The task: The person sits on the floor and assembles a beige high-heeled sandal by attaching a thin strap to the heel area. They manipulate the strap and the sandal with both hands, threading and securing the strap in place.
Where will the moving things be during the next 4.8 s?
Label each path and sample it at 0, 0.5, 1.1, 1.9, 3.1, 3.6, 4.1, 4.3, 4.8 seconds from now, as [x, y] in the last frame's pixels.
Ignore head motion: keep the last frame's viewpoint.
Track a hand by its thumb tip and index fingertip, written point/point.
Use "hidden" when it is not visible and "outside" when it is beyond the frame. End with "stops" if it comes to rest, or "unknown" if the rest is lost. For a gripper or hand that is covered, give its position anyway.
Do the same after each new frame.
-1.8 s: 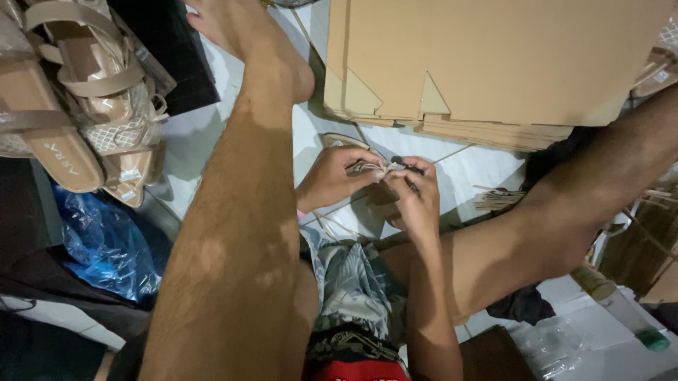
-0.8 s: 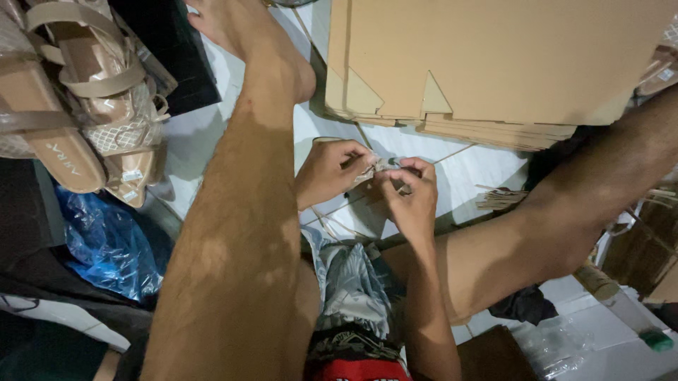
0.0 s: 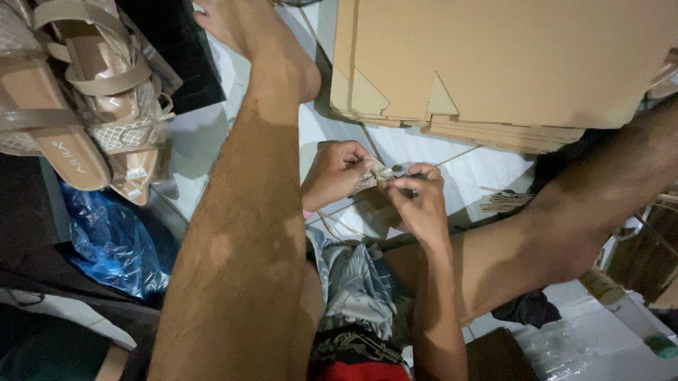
beige sandal with woven band and thin bow strap: [374, 189] [376, 188] [377, 188] [369, 186] [364, 198] [361, 193] [357, 192] [362, 197] [449, 94]
left hand: [369, 161]/[369, 163] [375, 162]/[376, 162] [370, 169]/[380, 156] [369, 163]/[374, 155] [362, 159]/[358, 160] [362, 176]/[362, 161] [356, 178]/[358, 164] [360, 189]/[365, 172] [441, 135]/[451, 85]
right hand: [389, 189]/[394, 185] [399, 171]/[402, 168] [396, 176]/[397, 174] [382, 177]/[389, 168] [372, 190]/[378, 190] [378, 184]/[380, 180] [383, 182]/[377, 178] [384, 189]/[381, 186] [485, 100]/[483, 102]

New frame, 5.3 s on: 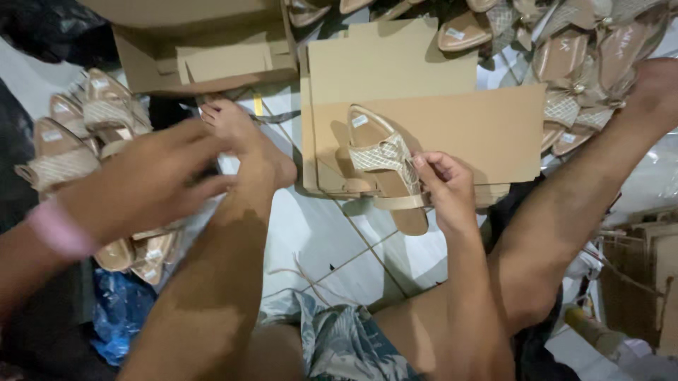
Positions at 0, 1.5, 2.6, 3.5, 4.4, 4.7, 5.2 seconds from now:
beige sandal with woven band and thin bow strap: [389, 168] [389, 181] [367, 177] [370, 176] [370, 181] [372, 188] [366, 203]
left hand: [276, 199]/[307, 133] [380, 182]/[385, 163] [358, 164]/[354, 155] [356, 157]/[354, 154] [365, 164]/[360, 157] [367, 173]/[362, 164] [358, 194]/[355, 184]
right hand: [420, 163]/[415, 162] [410, 161]/[404, 163] [386, 172]/[391, 169] [386, 162]/[392, 162] [385, 174]/[391, 173] [387, 188]/[392, 187] [379, 207]/[385, 206]

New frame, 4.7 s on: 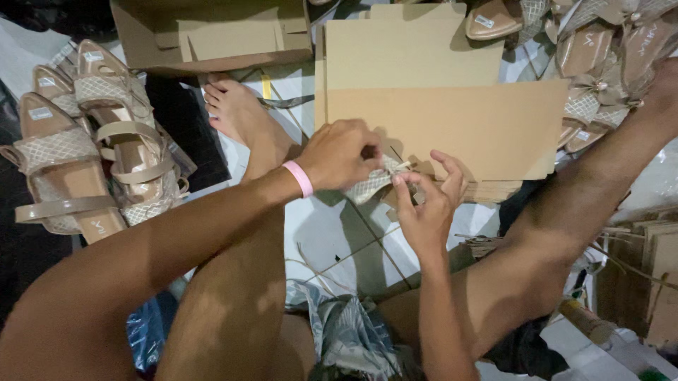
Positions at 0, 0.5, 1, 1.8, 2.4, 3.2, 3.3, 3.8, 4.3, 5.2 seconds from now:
beige sandal with woven band and thin bow strap: [381, 180] [374, 194] [374, 198] [374, 202] [374, 204] stops
left hand: [378, 165]/[372, 155] [366, 185]/[363, 175] [366, 195]/[366, 174] [370, 189]/[362, 171] [367, 198]/[360, 183] [367, 195]/[365, 178] [365, 199]/[371, 181] [364, 199]/[376, 190] [357, 200]/[360, 193] [368, 195]/[372, 181]
right hand: [396, 180]/[402, 180] [386, 200]/[393, 198] [402, 202]/[403, 197] [409, 198]/[408, 190] [380, 198]/[386, 189] [382, 194]/[391, 187] [381, 198]/[390, 188] [389, 203]/[399, 198] [390, 204]/[395, 201] [381, 209]/[389, 205]

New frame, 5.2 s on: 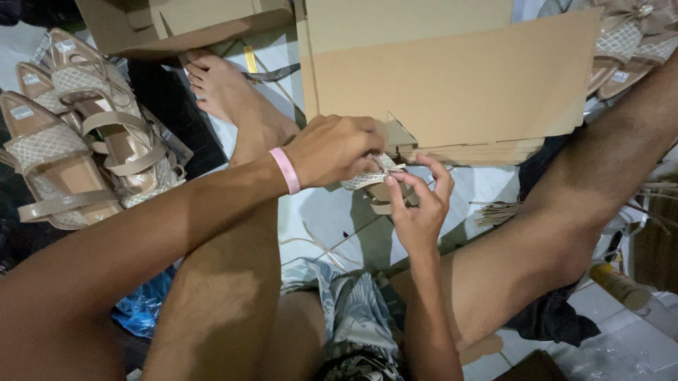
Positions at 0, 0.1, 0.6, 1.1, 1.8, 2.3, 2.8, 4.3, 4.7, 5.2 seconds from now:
beige sandal with woven band and thin bow strap: [376, 179] [374, 179] [368, 183] [374, 188] [358, 196] [352, 196] [396, 147] [398, 105] [407, 106] [399, 107]
left hand: [371, 168]/[375, 152] [368, 173]/[371, 158] [364, 162]/[358, 157] [366, 158]/[362, 155] [360, 175]/[358, 169] [336, 195]/[327, 189] [394, 173]/[388, 139] [375, 106]/[385, 89] [381, 125]/[393, 113] [394, 91]/[392, 72]
right hand: [389, 181]/[396, 176] [387, 182]/[395, 177] [380, 184]/[388, 183] [381, 195]/[391, 191] [366, 196]/[376, 192] [366, 198]/[372, 196] [415, 170]/[424, 170] [421, 122]/[432, 112] [445, 99]/[448, 91] [424, 88]/[428, 78]

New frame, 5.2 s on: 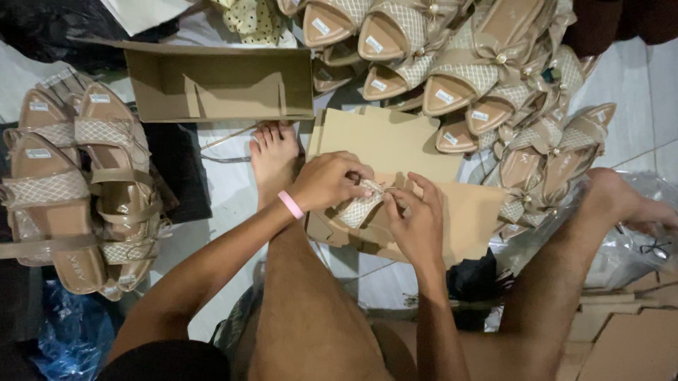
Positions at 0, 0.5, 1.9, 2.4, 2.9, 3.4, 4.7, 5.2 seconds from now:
beige sandal with woven band and thin bow strap: [367, 207] [367, 212] [372, 216] [373, 203] [399, 213] [391, 214] [382, 212] [382, 213]
left hand: [366, 196]/[367, 180] [364, 197]/[358, 183] [352, 193]/[374, 178] [359, 185]/[353, 160] [391, 228]/[400, 178] [387, 206]/[400, 175] [390, 186]/[398, 183] [380, 198]/[393, 190]
right hand: [388, 199]/[392, 192] [383, 204]/[393, 198] [402, 207]/[392, 205] [376, 250]/[400, 211] [424, 246]/[426, 214] [404, 240]/[415, 218] [408, 202]/[408, 200] [407, 207]/[408, 205]

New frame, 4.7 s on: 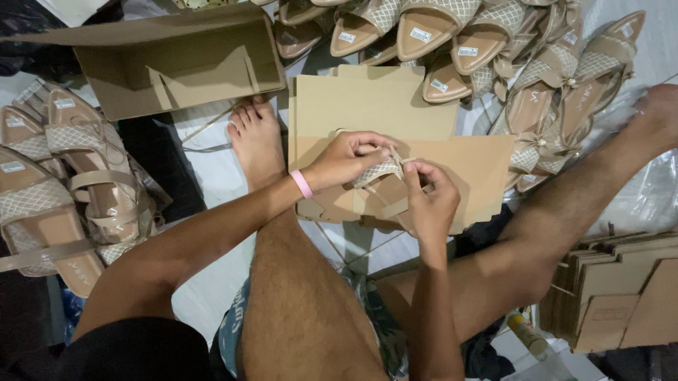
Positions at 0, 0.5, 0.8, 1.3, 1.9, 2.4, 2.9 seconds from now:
beige sandal with woven band and thin bow strap: [383, 181] [382, 182] [383, 182] [369, 180] [364, 183] [363, 189] [364, 196]
left hand: [387, 152]/[397, 147] [378, 166]/[392, 155] [379, 165]/[394, 154] [375, 130]/[381, 140] [365, 151]/[363, 144] [375, 158]/[357, 149] [356, 198]/[328, 190]
right hand: [409, 166]/[410, 164] [408, 172]/[410, 169] [419, 171]/[410, 170] [395, 175]/[399, 166] [382, 176]/[388, 174] [385, 186]/[386, 181] [395, 191]/[405, 182]

